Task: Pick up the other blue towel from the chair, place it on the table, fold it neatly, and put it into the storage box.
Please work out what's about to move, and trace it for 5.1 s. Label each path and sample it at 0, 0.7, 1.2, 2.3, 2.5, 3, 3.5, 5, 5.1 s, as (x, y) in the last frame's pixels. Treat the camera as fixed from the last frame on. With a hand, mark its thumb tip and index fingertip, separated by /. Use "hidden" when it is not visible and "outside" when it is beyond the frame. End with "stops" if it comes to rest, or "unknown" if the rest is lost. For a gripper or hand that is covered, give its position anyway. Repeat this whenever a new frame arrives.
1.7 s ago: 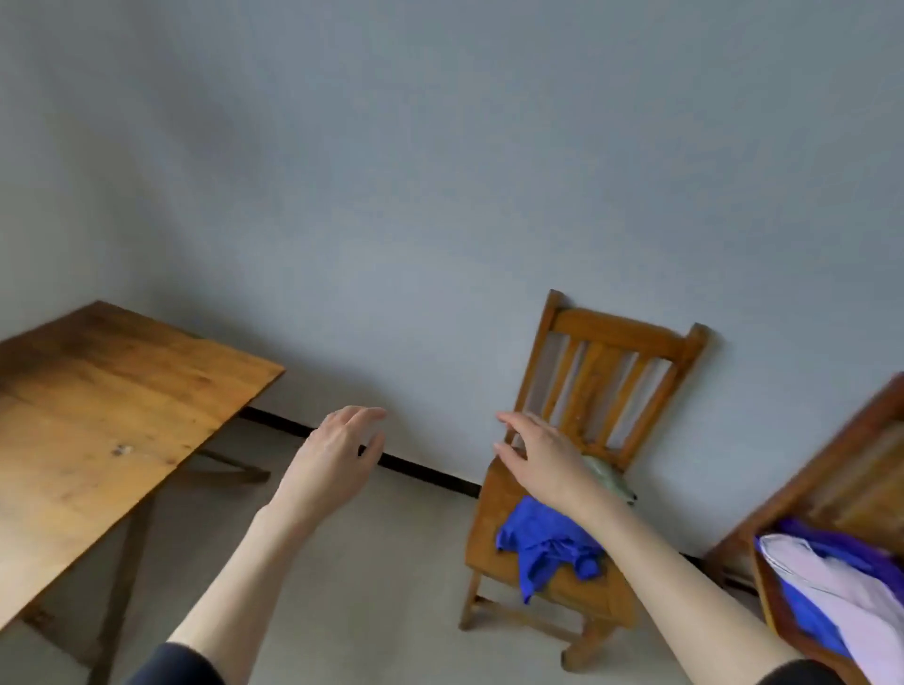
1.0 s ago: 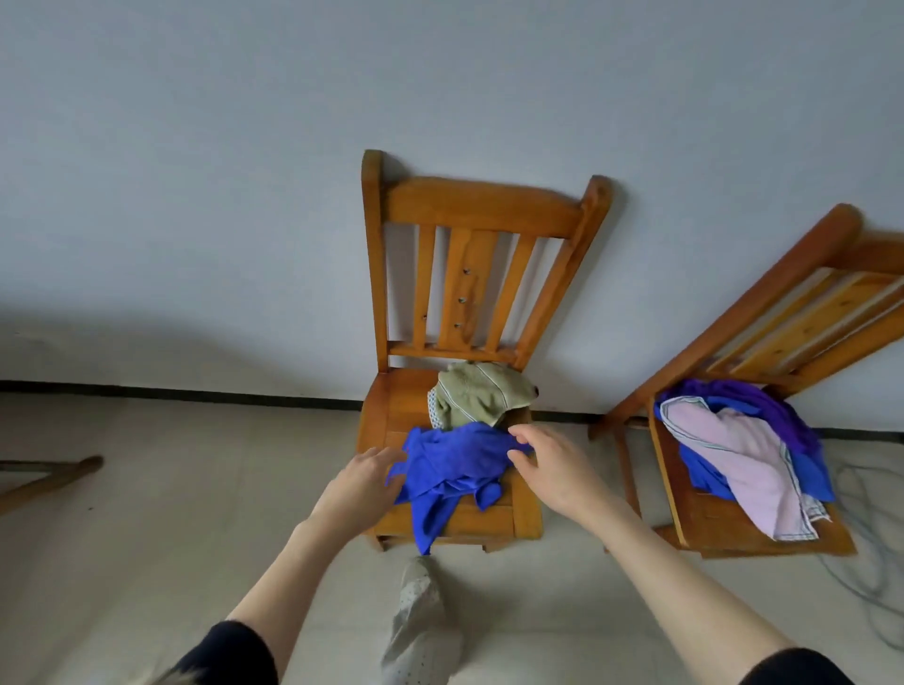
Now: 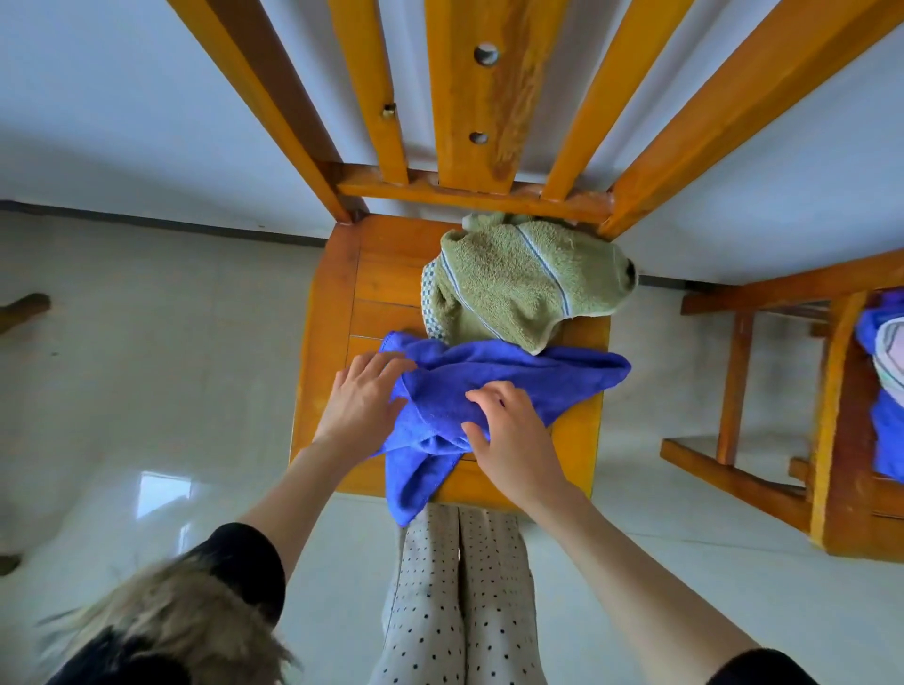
blue towel: (466, 398) (460, 402) (476, 443) hidden hidden hidden hidden outside outside
left hand: (400, 396)/(410, 359) (444, 381)/(444, 381) (403, 421)/(417, 421) unknown
right hand: (465, 417)/(468, 389) (465, 401)/(481, 396) (679, 400)/(630, 347) unknown

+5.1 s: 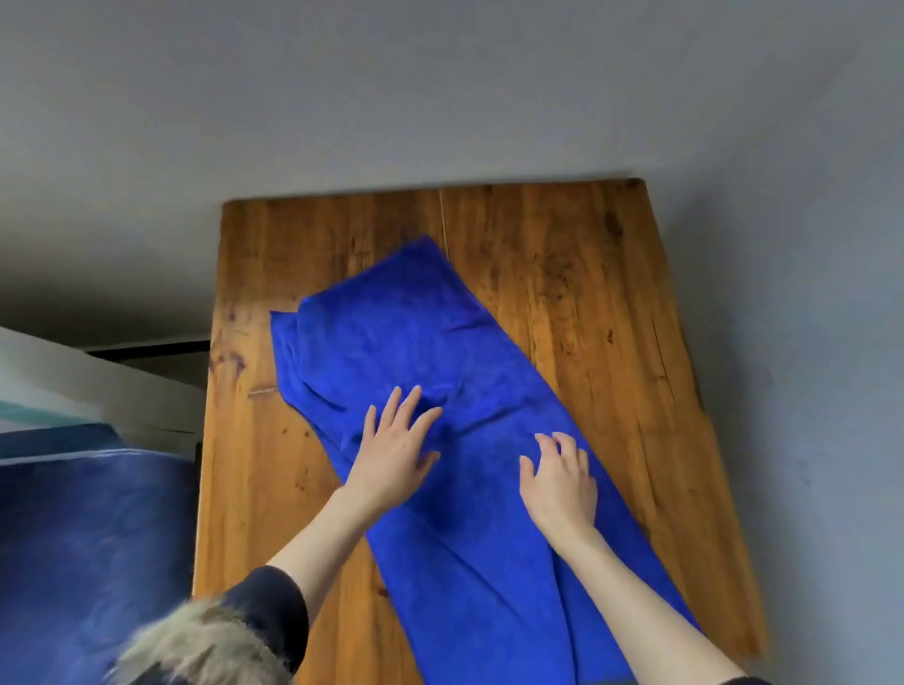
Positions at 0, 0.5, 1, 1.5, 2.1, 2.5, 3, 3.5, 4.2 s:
blue towel: (473, 473) (489, 473) (489, 433) (477, 419) (467, 434) (447, 434) (427, 433) (424, 430) (442, 423)
left hand: (435, 445)/(435, 401) (438, 472)/(429, 400) (396, 436)/(381, 411) (375, 399)/(358, 347) (279, 466)/(265, 443) (267, 516)/(233, 494) (283, 426)/(265, 388) (278, 409)/(263, 368) (332, 340)/(327, 309)
right hand: (524, 451)/(541, 426) (503, 464)/(541, 397) (483, 394)/(481, 337) (430, 471)/(441, 387) (330, 486)/(325, 460) (319, 523)/(310, 474) (339, 430)/(351, 379) (332, 420)/(357, 340) (457, 344)/(484, 312)

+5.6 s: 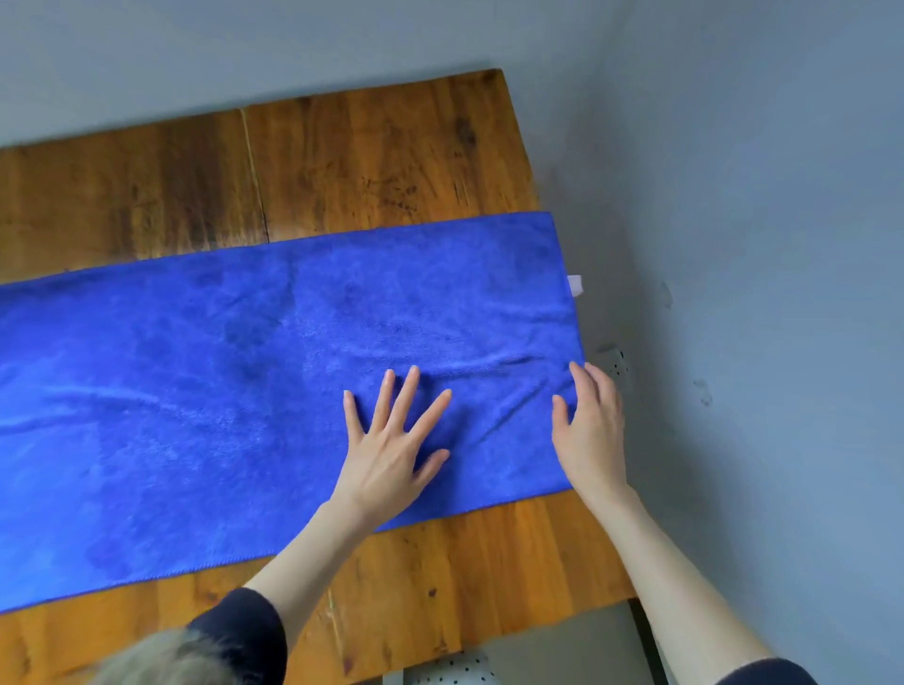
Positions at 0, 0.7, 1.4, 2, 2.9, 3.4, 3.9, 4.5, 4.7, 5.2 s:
blue towel: (268, 403) (289, 397) (271, 399) (241, 399) (180, 416) (192, 412) (252, 442) (360, 517) (361, 511) (355, 523)
left hand: (440, 455)/(439, 396) (512, 464)/(505, 427) (456, 424)/(458, 432) (379, 422)/(379, 435) outside (19, 543)/(3, 519) (88, 487)/(85, 464) (207, 454)/(213, 440) (204, 455)/(207, 448) (157, 475)/(167, 481)
right hand: (559, 396)/(573, 364) (582, 395)/(587, 403) (554, 267)/(562, 282) (478, 219)/(484, 228) outside (161, 355)/(146, 305) (295, 404)/(301, 344) (457, 443)/(468, 449) (444, 380)/(437, 349) (475, 397)/(471, 396)

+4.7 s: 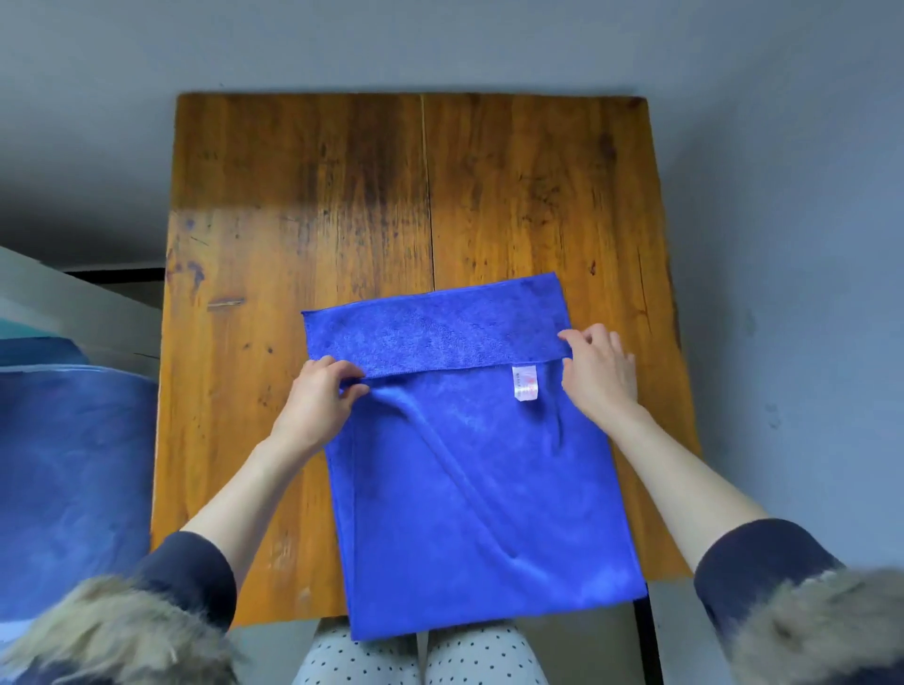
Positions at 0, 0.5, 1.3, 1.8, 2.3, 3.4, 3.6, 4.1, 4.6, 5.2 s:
blue towel: (469, 459) (476, 468) (461, 440) (461, 425) (461, 421) hidden hidden (315, 281) (335, 137) (434, 479)
left hand: (362, 383)/(360, 378) (350, 387)/(357, 394) (310, 319)/(309, 324) (332, 323)/(325, 323) (319, 310)/(315, 318) unknown
right hand: (571, 357)/(564, 331) (598, 376)/(593, 375) (564, 275)/(558, 274) (545, 284)/(545, 283) (554, 278)/(549, 277) outside unknown

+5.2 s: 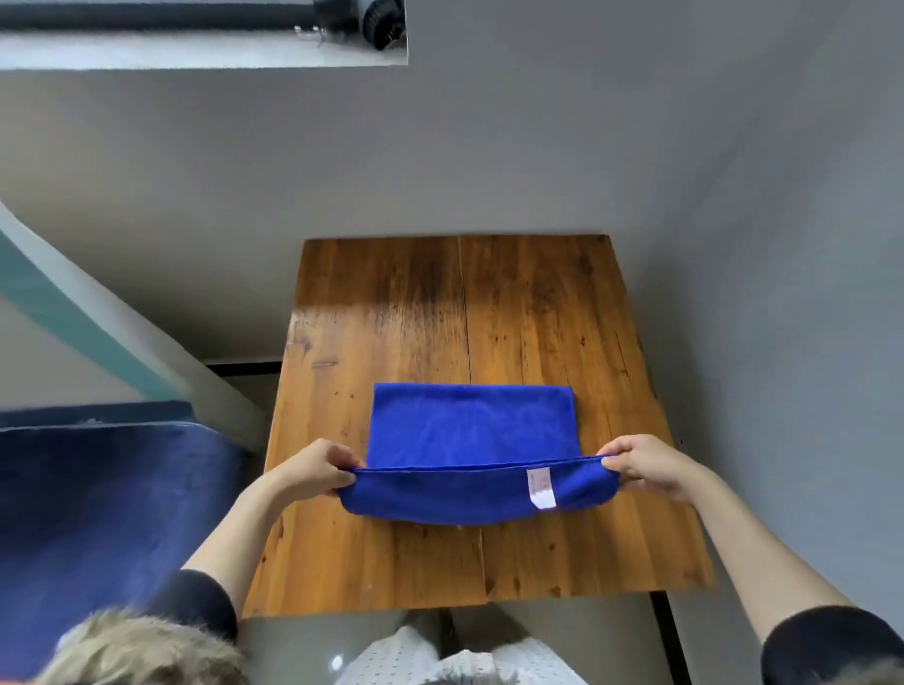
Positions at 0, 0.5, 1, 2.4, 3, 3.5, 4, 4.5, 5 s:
blue towel: (477, 455) (477, 441) stops
left hand: (351, 476)/(363, 480) (363, 406)/(372, 404) (376, 392)/(374, 391) (378, 388)/(375, 395) (381, 393)/(362, 383) (469, 457)/(465, 423) (476, 431)/(471, 399) (459, 430)/(444, 397) (368, 443)/(357, 444)
right hand: (604, 464)/(595, 464) (589, 408)/(583, 408) (568, 390)/(567, 393) (569, 388)/(569, 398) (561, 387)/(572, 378) (478, 455)/(486, 420) (487, 419)/(509, 388) (490, 434)/(506, 402) (434, 456)/(441, 423)

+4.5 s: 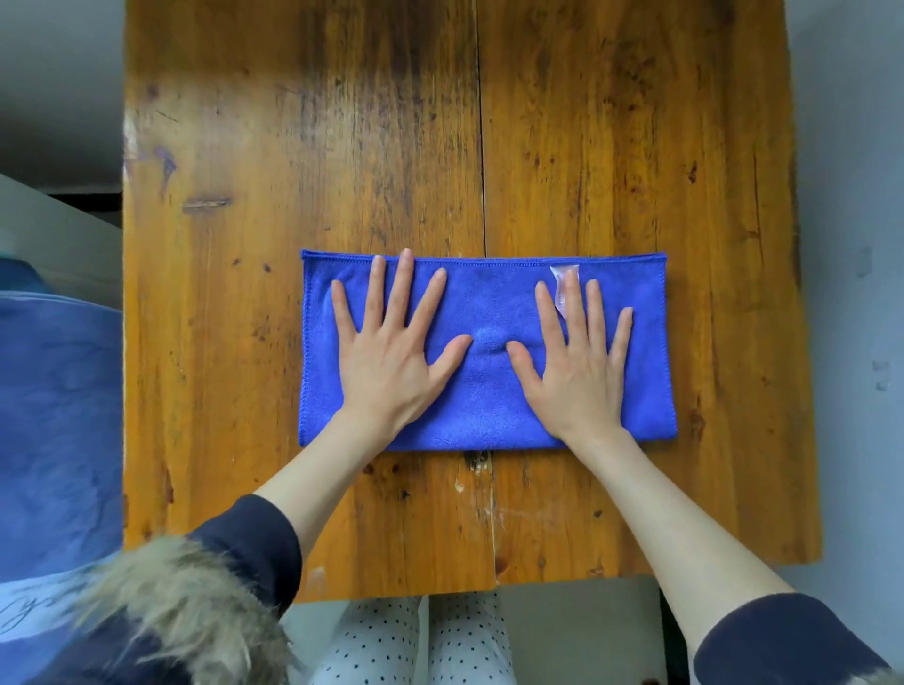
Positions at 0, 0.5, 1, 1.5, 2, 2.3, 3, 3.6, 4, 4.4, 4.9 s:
blue towel: (486, 352) (486, 352) (488, 353) (453, 328) (465, 264) (531, 269) (551, 266) (545, 273) stops
left hand: (461, 335)/(435, 273) (301, 355)/(284, 353) (318, 352)/(309, 352) (282, 291)/(281, 289) (302, 212)/(307, 191) (427, 194)/(426, 167) (626, 254)/(622, 229) (520, 273)/(517, 233) (545, 280)/(534, 230) (531, 251)/(523, 198) (476, 259)/(457, 238)
right hand: (513, 342)/(545, 285) (417, 380)/(429, 322) (414, 381)/(429, 326) (390, 319)/(418, 258) (446, 274)/(455, 202) (559, 326)/(567, 272) (655, 324)/(626, 315) (621, 266)/(620, 266) (607, 259)/(625, 216) (573, 258)/(587, 199) (617, 261)/(624, 262)

